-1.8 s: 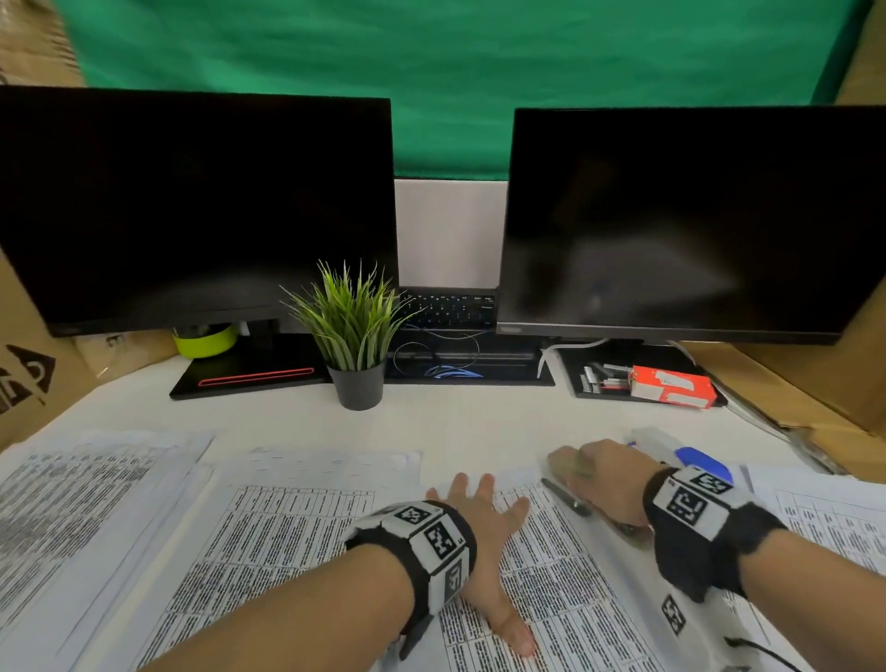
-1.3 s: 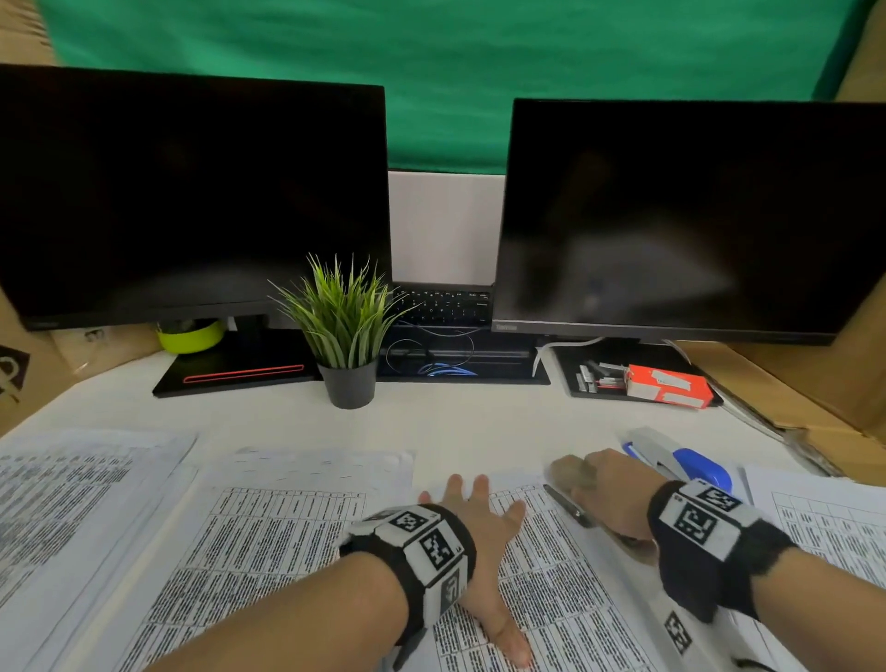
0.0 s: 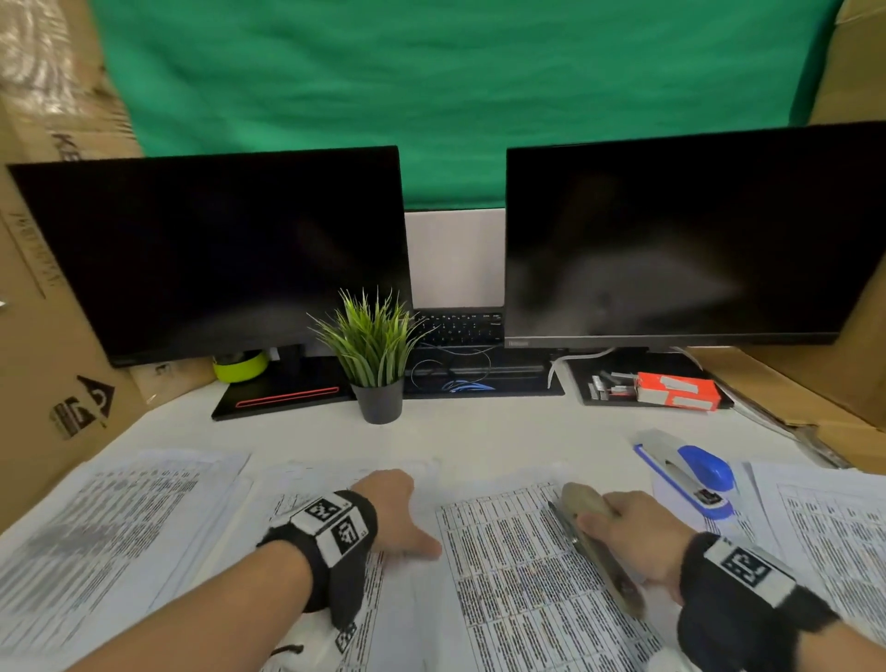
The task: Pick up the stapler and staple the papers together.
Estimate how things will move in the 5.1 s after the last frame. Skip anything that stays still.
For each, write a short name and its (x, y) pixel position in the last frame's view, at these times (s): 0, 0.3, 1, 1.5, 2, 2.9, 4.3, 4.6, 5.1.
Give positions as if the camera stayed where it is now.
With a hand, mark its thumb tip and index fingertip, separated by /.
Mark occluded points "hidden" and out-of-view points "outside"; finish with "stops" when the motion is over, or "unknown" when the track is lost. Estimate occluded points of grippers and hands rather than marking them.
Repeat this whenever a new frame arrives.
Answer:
beige stapler: (598, 543) (594, 550) (594, 569) (602, 567) (622, 578) (574, 548) outside outside outside
set of printed sheets: (533, 575) (533, 575) (531, 592) (543, 607) (549, 609) (542, 548) stops
left hand: (442, 548)/(408, 501) (445, 586)/(415, 505) (437, 533)/(421, 504) (439, 556)/(437, 543) (477, 551)/(462, 525) (521, 520)/(482, 482) outside outside outside
right hand: (579, 511)/(584, 533) (578, 517)/(579, 538) (578, 538)/(584, 558) (586, 532)/(589, 553) (598, 541)/(603, 562) (566, 528)/(548, 520) (269, 626)/(266, 639) (308, 617)/(304, 629) (315, 619)/(307, 631)

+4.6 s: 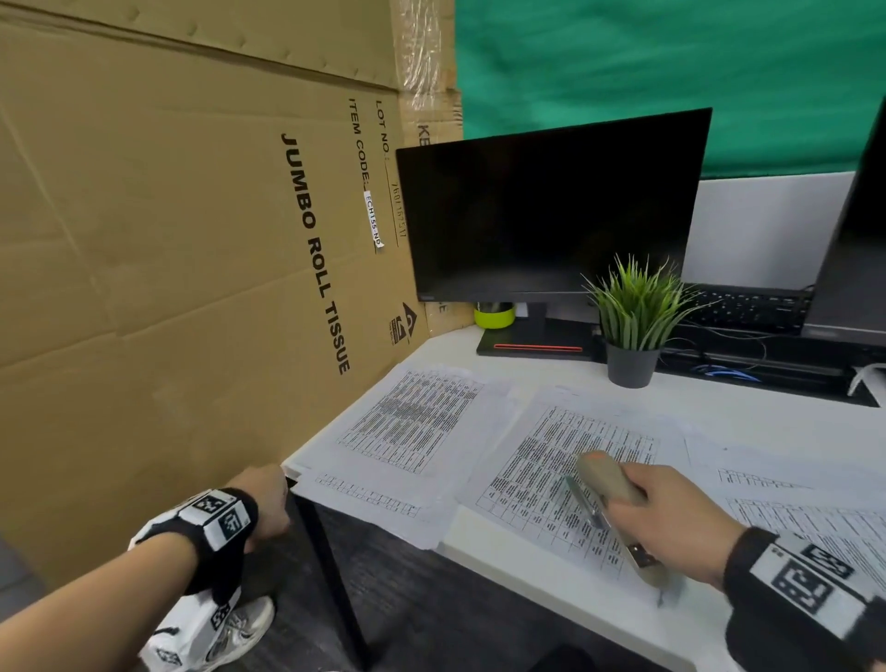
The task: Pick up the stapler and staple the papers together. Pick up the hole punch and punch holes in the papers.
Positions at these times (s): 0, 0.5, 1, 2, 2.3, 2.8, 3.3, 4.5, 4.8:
beige stapler: (612, 506) (623, 516) (724, 483) outside stops
set of printed sheets: (817, 527) (817, 527) (817, 527) (817, 527) (817, 527) outside outside outside outside
left hand: (284, 524)/(273, 523) (267, 532)/(275, 532) (356, 436)/(371, 445) (763, 552)/(730, 487) (760, 551)/(741, 482) (784, 559)/(753, 490) (818, 484)/(824, 460) (816, 304)/(822, 282) (845, 262)/(847, 238)
right hand: (611, 506)/(609, 513) (615, 511)/(611, 516) (711, 464)/(711, 484) outside outside outside outside outside outside

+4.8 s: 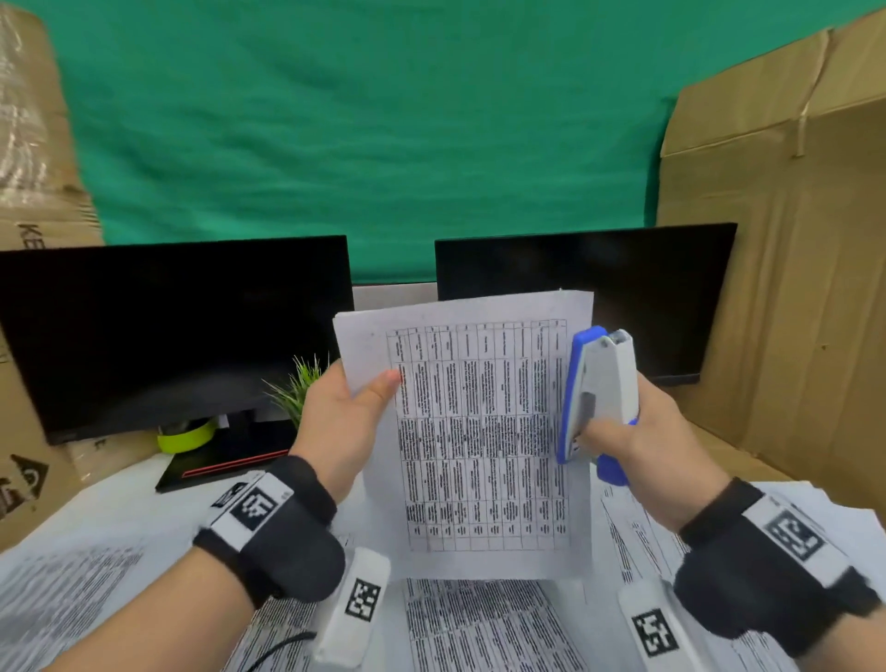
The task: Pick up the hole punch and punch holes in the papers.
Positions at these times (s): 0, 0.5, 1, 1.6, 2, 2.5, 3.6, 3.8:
blue and white stapler: (599, 398) (613, 411) (563, 272) (616, 412) (752, 449) (526, 523) (575, 447) (597, 457)
set of printed sheets: (478, 436) (490, 493) (544, 520) (524, 509) (735, 547) stops
set of printed sheets: (485, 630) (485, 630) (485, 630) (485, 630) (485, 630) (477, 561) (490, 437) (491, 475)
left hand: (392, 370)/(394, 350) (416, 435)/(422, 420) (459, 438)/(475, 416) (438, 453)/(451, 441) (433, 532)/(419, 512) (432, 571)/(402, 510) (435, 426)/(416, 397) (426, 454)/(425, 425)
right hand: (573, 430)/(560, 382) (565, 424)/(590, 405) (523, 256)/(532, 278) (595, 373)/(572, 397) (712, 431)/(745, 462) (501, 518)/(505, 513) (546, 427)/(541, 410) (558, 437)/(569, 438)

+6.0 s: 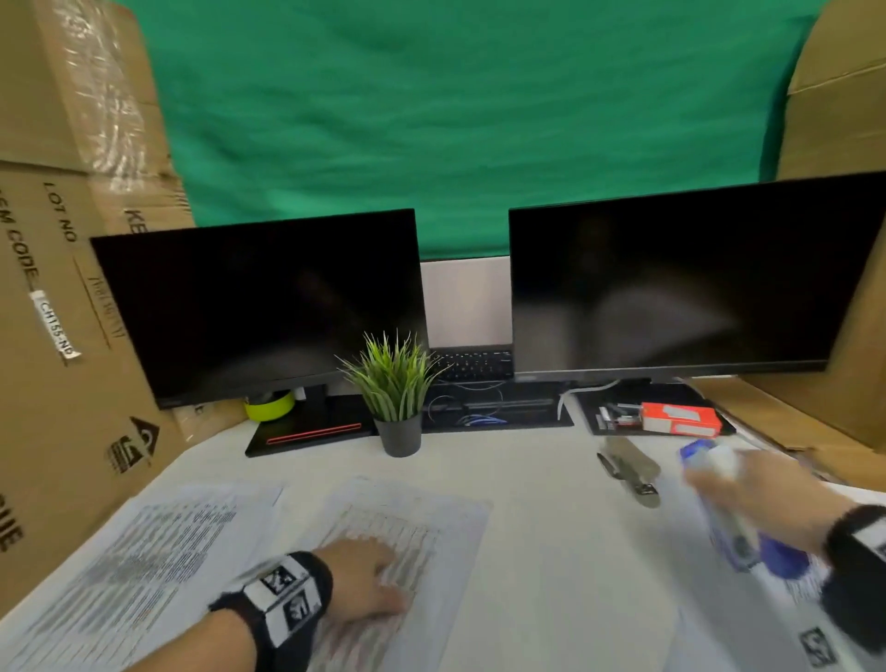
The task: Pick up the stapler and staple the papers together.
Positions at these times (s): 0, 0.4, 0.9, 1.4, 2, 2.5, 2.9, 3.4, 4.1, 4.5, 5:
beige stapler: (631, 468) (613, 440) (592, 406) (418, 546) (359, 543) (360, 525) (346, 515) (365, 505) (357, 493) (372, 529) (385, 497)
blue and white stapler: (734, 509) (602, 514) stops
stack of printed sheets: (381, 582) (412, 557) (410, 553) (370, 595) (338, 583) stops
left hand: (414, 594)/(398, 550) (418, 616)/(416, 542) (401, 594)/(391, 530) (361, 630)/(344, 531) outside/(348, 538) outside/(349, 538) outside/(348, 537) (339, 613)/(344, 538) (331, 583)/(341, 541) (336, 584)/(349, 540) (340, 587)/(348, 546)
right hand: (680, 471)/(717, 503) (567, 468)/(593, 468) (585, 406)/(603, 424) (424, 554)/(424, 521) (374, 550)/(362, 532) (356, 517)/(365, 497) (352, 510)/(357, 498) (370, 499)/(367, 476) (357, 491)/(358, 467) (374, 533)/(371, 519) (387, 493)/(381, 465)

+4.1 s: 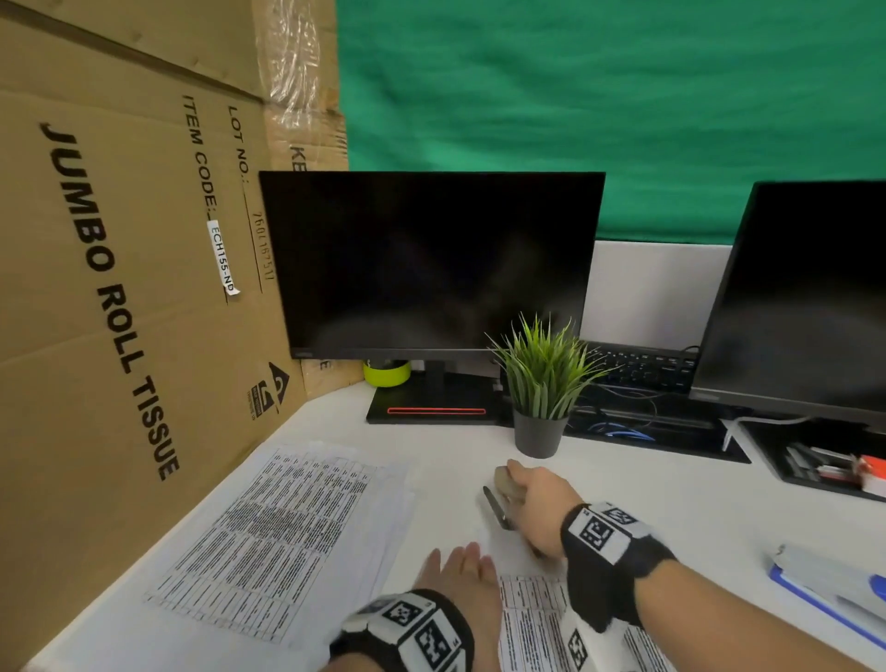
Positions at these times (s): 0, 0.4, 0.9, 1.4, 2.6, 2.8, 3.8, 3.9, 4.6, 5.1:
beige stapler: (507, 496) (530, 545) (544, 509) (560, 563) (545, 542) (540, 537) (546, 497) (568, 509) (549, 537) (526, 507)
left hand: (479, 596)/(482, 545) (484, 597)/(492, 546) (490, 603)/(490, 553) (523, 573)/(469, 541) (520, 566)/(466, 536) (522, 565)/(468, 534) (520, 561)/(465, 537) (523, 564)/(466, 539) (514, 604)/(481, 539) (521, 571)/(463, 537)
right hand: (511, 496)/(506, 465) (535, 552)/(526, 531) (551, 507)/(536, 470) (575, 567)/(549, 535) (558, 550)/(551, 534) (554, 557)/(547, 523) (553, 493)/(542, 460) (572, 502)/(559, 465) (565, 553)/(546, 516) (535, 514)/(527, 483)

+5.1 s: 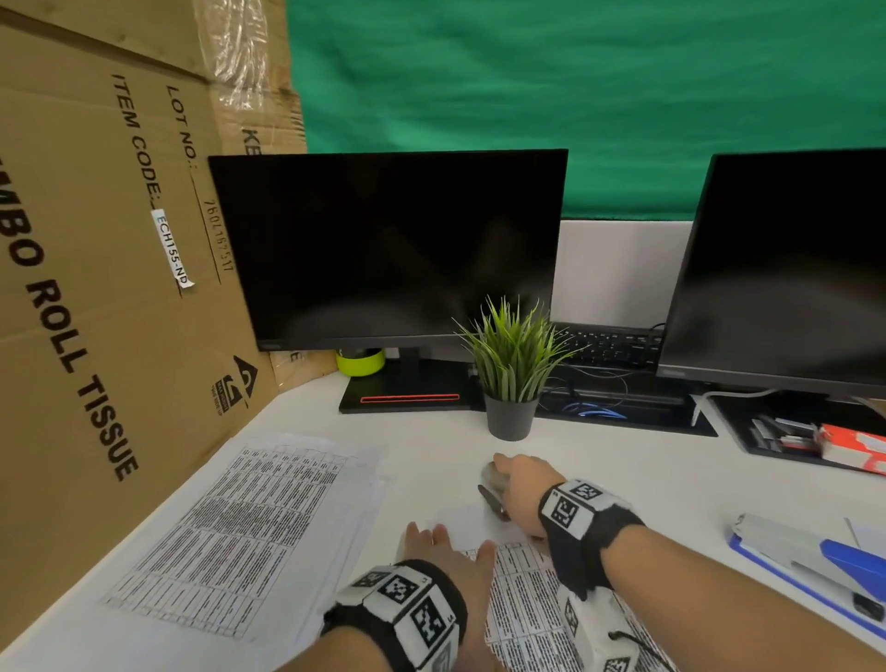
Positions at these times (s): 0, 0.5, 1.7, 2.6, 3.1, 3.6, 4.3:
beige stapler: (494, 489) (560, 529) (555, 527) (547, 526) (525, 512) (546, 498) (533, 507)
left hand: (489, 552)/(433, 522) (495, 565)/(467, 546) outside (523, 647)/(519, 513) (502, 637)/(515, 517) (494, 598)/(505, 544) (507, 576)/(508, 545)
right hand: (503, 496)/(496, 466) (572, 533)/(549, 484) (565, 523)/(548, 492) (566, 537)/(552, 503) (540, 515)/(535, 485) (555, 499)/(548, 472) (547, 525)/(537, 487)

